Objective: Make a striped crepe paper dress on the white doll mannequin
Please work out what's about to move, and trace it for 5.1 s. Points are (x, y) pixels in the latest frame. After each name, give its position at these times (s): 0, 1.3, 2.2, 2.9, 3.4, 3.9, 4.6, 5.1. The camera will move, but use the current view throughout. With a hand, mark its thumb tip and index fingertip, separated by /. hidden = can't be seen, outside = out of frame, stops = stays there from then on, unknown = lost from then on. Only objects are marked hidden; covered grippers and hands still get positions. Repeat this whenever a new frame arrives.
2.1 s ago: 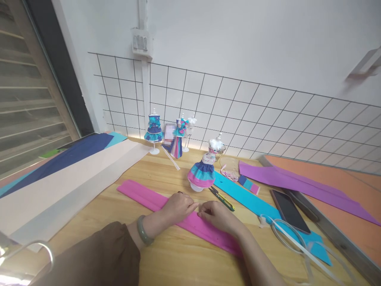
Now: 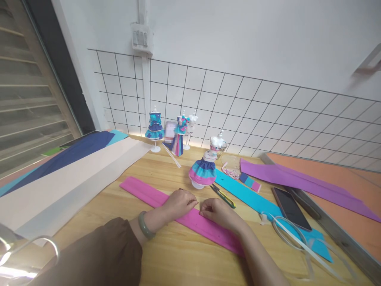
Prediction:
thin white tape roll: (289, 234) (289, 234) (288, 229) (283, 226) (298, 236) (299, 237) (312, 239) (272, 232)
long curly white tape backing strip: (310, 252) (310, 252) (310, 252) (333, 259) (284, 272) (274, 260) (286, 264) (272, 262)
left hand: (195, 202)/(191, 209) (195, 201)/(192, 208) (195, 199)/(190, 206) (197, 200)/(200, 199) (208, 208)/(211, 209) (223, 218)/(225, 224) (219, 216)/(221, 222) (219, 218)/(221, 223)
right hand: (203, 212)/(204, 217) (225, 189)/(226, 195) (280, 230)/(281, 235) (275, 219)/(271, 215) (284, 246)/(274, 240) (264, 221)/(262, 227) (306, 237)/(300, 236) (269, 232)/(265, 222)

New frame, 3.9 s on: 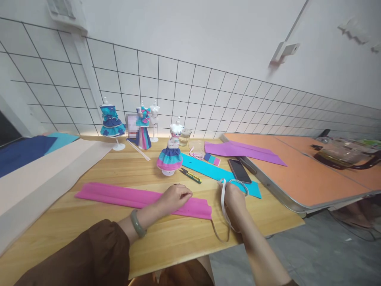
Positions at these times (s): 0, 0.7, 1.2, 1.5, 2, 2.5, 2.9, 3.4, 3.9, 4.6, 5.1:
thin white tape roll: (238, 189) (245, 188) (223, 192) (210, 188) (176, 189) (173, 188) stops
long curly white tape backing strip: (224, 211) (224, 208) (207, 209) hidden (156, 200) (174, 214) (174, 213) (161, 204) (162, 202) (178, 205) (165, 204)
left hand: (190, 195)/(193, 199) (187, 194)/(190, 198) (188, 195)/(190, 199) (189, 195)/(192, 197) (191, 193)/(194, 184) (189, 193)/(191, 189) (190, 193)/(190, 194) (189, 192)/(188, 195) (188, 189)/(188, 194) (188, 192)/(190, 195) (187, 189)/(186, 194)
right hand: (222, 187)/(221, 192) (246, 189)/(243, 189) (225, 193)/(223, 188) (217, 189)/(223, 182) (189, 196)/(195, 189) (199, 196)/(199, 199) (199, 196)/(199, 195) (207, 191)/(206, 184) (218, 195)/(211, 190) (193, 191)/(192, 192) (198, 195)/(198, 197)

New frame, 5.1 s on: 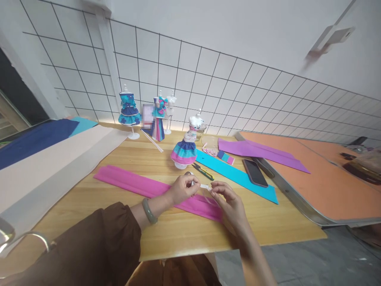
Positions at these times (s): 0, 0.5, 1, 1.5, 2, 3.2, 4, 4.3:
left hand: (201, 185)/(199, 189) (201, 185)/(199, 189) (201, 185)/(198, 189) (199, 179)/(195, 183) (196, 175)/(194, 180) (197, 174)/(193, 179) (198, 177)/(195, 182) (200, 179)/(196, 183)
right hand: (213, 192)/(211, 194) (214, 194)/(214, 194) (214, 193)/(215, 193) (212, 188)/(213, 188) (212, 183)/(212, 184) (208, 184)/(209, 170) (208, 184)/(207, 183) (210, 185)/(208, 185)

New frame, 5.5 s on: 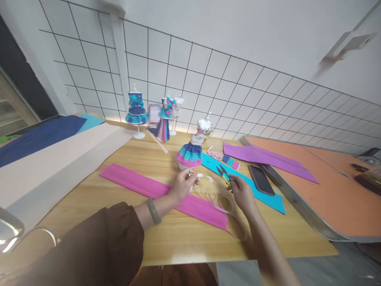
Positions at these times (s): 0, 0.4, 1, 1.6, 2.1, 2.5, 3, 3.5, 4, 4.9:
black and yellow thread snips: (226, 178) (217, 196) (210, 183) (209, 181) (215, 178) (226, 161) (218, 155) (214, 154) (217, 156) (217, 156)
long curly white tape backing strip: (226, 207) (209, 200) (236, 219) (236, 219) (208, 198) (218, 201) (215, 202) (215, 201) (221, 208) (231, 176)
left hand: (198, 174)/(197, 178) (197, 171)/(196, 177) (200, 172)/(199, 180) (203, 174)/(200, 181) (201, 174)/(198, 180) (203, 180)/(201, 187) (203, 181)/(200, 187) (203, 181)/(200, 187) (198, 175)/(198, 181) (197, 174)/(196, 182)
right hand: (231, 180)/(227, 177) (219, 194)/(214, 202) (213, 187)/(208, 192) (212, 187)/(207, 188) (218, 184)/(213, 186) (227, 159)/(224, 167) (217, 155)/(218, 154) (216, 153)/(217, 151) (207, 165)/(206, 174) (241, 180)/(236, 169)

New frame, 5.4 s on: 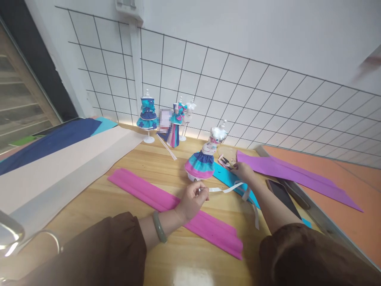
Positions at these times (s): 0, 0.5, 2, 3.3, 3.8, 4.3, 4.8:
black and yellow thread snips: (227, 164) (244, 160) (228, 206) (228, 209) (219, 203) (215, 195) (216, 194)
long curly white tape backing strip: (244, 191) (245, 194) (251, 195) (243, 193) stops
left hand: (209, 189)/(207, 197) (210, 189)/(207, 197) (211, 191)/(208, 198) (211, 188)/(208, 198) (217, 195)/(217, 202) (219, 200)/(216, 208) (216, 201)/(213, 210)
right hand: (229, 170)/(232, 170) (246, 160)/(248, 167) (229, 204)/(221, 214) (224, 198)/(225, 203) (228, 189)/(227, 193) (228, 188)/(225, 192) (223, 194)/(227, 204)

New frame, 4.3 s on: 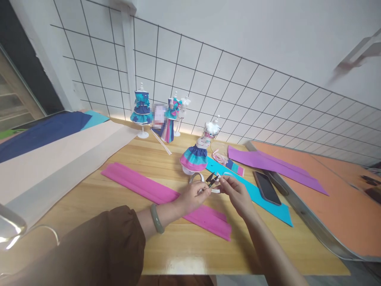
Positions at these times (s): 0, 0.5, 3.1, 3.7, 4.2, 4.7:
black and yellow thread snips: (209, 184) (210, 183) (213, 193) stops
long curly white tape backing strip: (229, 176) (229, 176) (235, 153) (233, 155) (218, 156) (218, 156)
right hand: (220, 179)/(218, 182) (215, 184)/(219, 193) (244, 155)/(242, 158) (238, 157)/(239, 158) (219, 157)/(219, 156) (222, 155)/(222, 154)

